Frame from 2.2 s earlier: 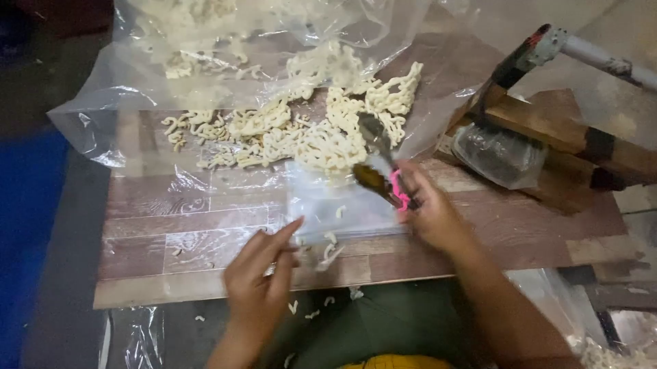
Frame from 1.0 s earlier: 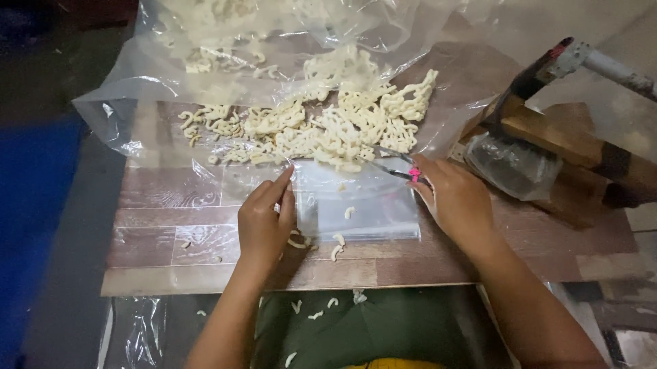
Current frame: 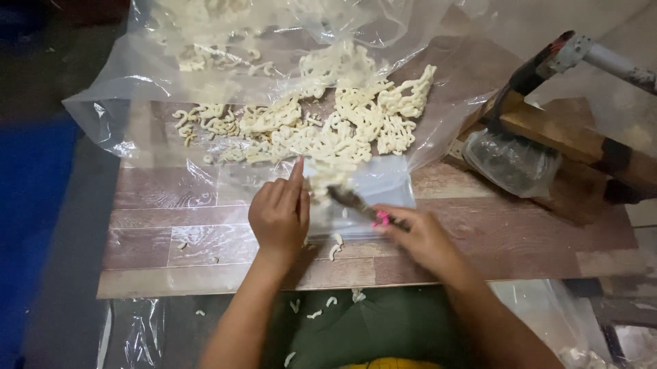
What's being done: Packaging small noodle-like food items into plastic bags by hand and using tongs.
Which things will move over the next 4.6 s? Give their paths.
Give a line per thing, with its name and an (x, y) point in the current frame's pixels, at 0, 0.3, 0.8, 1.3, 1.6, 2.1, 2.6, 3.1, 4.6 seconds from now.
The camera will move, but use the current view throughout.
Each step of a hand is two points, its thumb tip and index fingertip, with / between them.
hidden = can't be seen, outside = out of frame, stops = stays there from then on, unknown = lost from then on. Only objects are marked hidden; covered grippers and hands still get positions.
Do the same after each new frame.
metal tongs with pink band: (368, 210) (360, 216) (370, 213) (383, 168) (400, 158) (383, 198) (403, 196) (393, 205) (534, 230)
small clear plastic bag: (279, 172) (299, 160) (296, 178) (270, 171) (269, 167) (300, 165) (323, 166) (327, 179) (484, 224)
clump of noodle snacks: (326, 180) (307, 178) (307, 190) hidden hidden hidden hidden hidden hidden
clump of noodle snacks: hidden hidden (342, 141) (336, 141) (340, 124) (329, 198) (334, 173) (332, 180) hidden
left hand: (301, 184)/(302, 161) (328, 198)/(336, 178) (336, 213)/(353, 198) (281, 170)/(287, 153) (276, 165)/(284, 151) (326, 187)/(332, 173) (351, 199)/(367, 183) (377, 212)/(387, 198) (505, 254)/(499, 202)
right hand: (382, 234)/(378, 210) (368, 230)/(361, 209) (374, 220)/(368, 206) (397, 177)/(398, 159) (412, 173)/(406, 152) (411, 210)/(396, 194) (420, 210)/(406, 190) (407, 226)/(400, 199) (632, 238)/(635, 164)

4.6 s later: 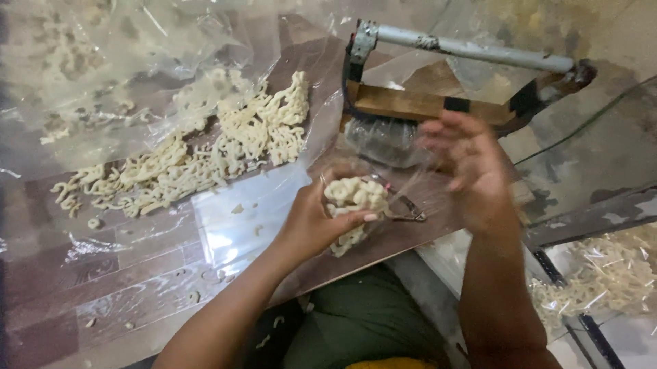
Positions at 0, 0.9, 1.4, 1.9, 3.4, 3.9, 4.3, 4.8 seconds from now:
small clear plastic bag: (351, 207) (402, 181) (429, 126) (427, 122) (426, 235) (533, 270) outside hidden
left hand: (375, 228)/(360, 182) (380, 154)/(391, 141) (407, 62)/(411, 66) (404, 52)/(405, 56) (438, 236)/(421, 216) (495, 278)/(465, 226) (482, 286)/(474, 251) (347, 251)/(349, 232)
right hand: (442, 184)/(442, 118) (452, 146)/(451, 123) (500, 79)/(497, 83) (498, 67)/(494, 74) (438, 254)/(460, 222) (527, 267)/(557, 259) outside (401, 225)/(402, 209)

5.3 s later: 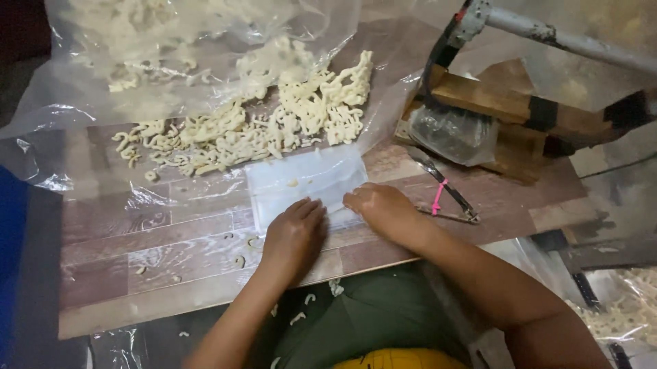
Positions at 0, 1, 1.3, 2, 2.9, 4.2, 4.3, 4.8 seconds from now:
metal tongs with pink band: (439, 195) (439, 195) (439, 195) (430, 191) (332, 122) (267, 143) (269, 140) (304, 190)
small clear plastic bag: (310, 190) (302, 220) (296, 238) (200, 244) (197, 209) (211, 215) (201, 217) (231, 208)
clump of noodle snacks: hidden (287, 114) (287, 114) (287, 114) (273, 118) (214, 221) (205, 221) hidden
left hand: (324, 222)/(326, 210) (252, 212)/(264, 225) (292, 231)/(276, 246) (181, 239)/(175, 217) (210, 203)/(216, 196) (173, 207)/(177, 187) (161, 211)/(165, 188) (205, 194)/(195, 168)
right hand: (353, 205)/(347, 202) (338, 182)/(344, 165) (303, 249)/(326, 250) (421, 219)/(439, 173) (350, 145)/(340, 119) (283, 134)/(276, 134) (295, 148)/(281, 131) (322, 199)/(306, 182)

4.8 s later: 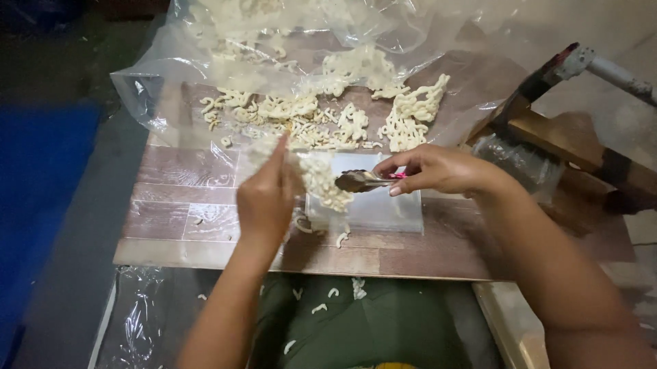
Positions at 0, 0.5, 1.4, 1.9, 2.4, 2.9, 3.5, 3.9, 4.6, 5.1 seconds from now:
metal tongs with pink band: (372, 180) (378, 134) (373, 173) (351, 143) (371, 127) (372, 122) (397, 82) (398, 101) (368, 138) (428, 136)
small clear plastic bag: (308, 179) (309, 150) (314, 147) (306, 140) (274, 140) (279, 152) (321, 144) (325, 153) (329, 182) (327, 176)
clump of noodle snacks: (351, 123) (351, 123) (351, 123) (351, 123) (351, 123) (350, 105) (340, 74) (347, 109) (340, 153) hidden
left hand: (290, 161)/(287, 137) (276, 130)/(283, 111) (296, 129)/(305, 112) (312, 164)/(291, 119) (261, 137)/(238, 123) (278, 148)/(262, 122) (325, 165)/(308, 107) (329, 170)/(310, 116) (337, 180)/(327, 142) (327, 178)/(317, 136)
right hand: (390, 191)/(373, 173) (387, 167)/(381, 127) (389, 197)/(370, 155) (376, 153)/(359, 138) (371, 148)/(390, 128) (381, 147)/(379, 125) (412, 110)/(394, 67) (420, 122)/(408, 100) (398, 154)/(404, 143) (436, 170)/(435, 131)

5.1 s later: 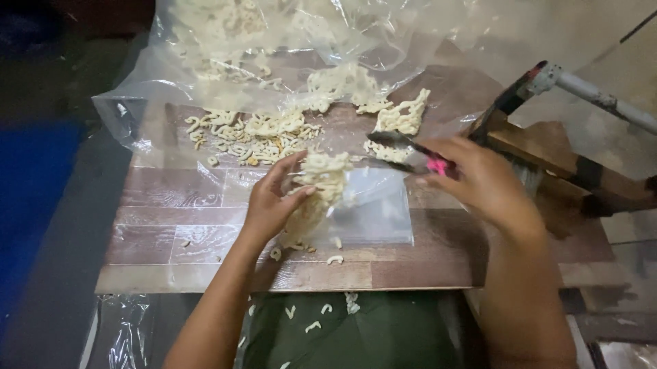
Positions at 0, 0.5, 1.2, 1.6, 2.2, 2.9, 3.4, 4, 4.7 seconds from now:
metal tongs with pink band: (413, 156) (450, 219) (454, 220) stops
small clear plastic bag: (316, 195) (339, 201) (410, 251) (436, 225) (433, 234) (473, 222) (504, 218) (563, 171) (568, 170)
left hand: (316, 196)/(304, 156) (330, 193)/(323, 159) (414, 230)/(418, 199) (424, 248)/(419, 204) (432, 240)/(430, 210) (459, 199)/(475, 190) (485, 176)/(503, 174) (567, 112)/(558, 118) (573, 103)/(559, 106)
right hand: (422, 186)/(419, 148) (436, 238)/(461, 198) (430, 210)/(434, 209) (469, 197)/(471, 196) (524, 233)/(503, 184) (516, 204)/(505, 192) (571, 194)/(566, 175) (656, 158)/(644, 159) outside/(653, 151)

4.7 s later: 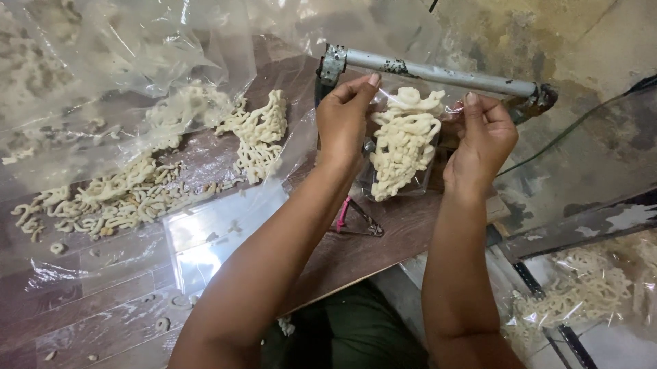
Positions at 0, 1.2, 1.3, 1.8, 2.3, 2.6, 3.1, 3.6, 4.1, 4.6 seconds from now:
small clear plastic bag: (406, 141) (234, 238) (204, 244) (238, 257) (231, 263) (270, 249) (456, 251) (582, 321) (591, 296) hidden
left hand: (377, 79)/(375, 82) (193, 216)/(185, 222) (147, 227)/(153, 233) (256, 248)/(229, 231) (235, 249)/(215, 231) (267, 248)/(251, 224) (398, 327)/(398, 281) outside/(439, 334) (379, 303)/(380, 290) (249, 281)/(243, 258)
right hand: (472, 96)/(467, 100) (295, 191)/(306, 195) (295, 196)/(310, 192) (267, 256)/(280, 213) (267, 258)/(272, 207) (305, 270)/(309, 225) (459, 277)/(463, 283) (601, 342)/(595, 344) (517, 271)/(511, 267) (289, 263)/(276, 245)

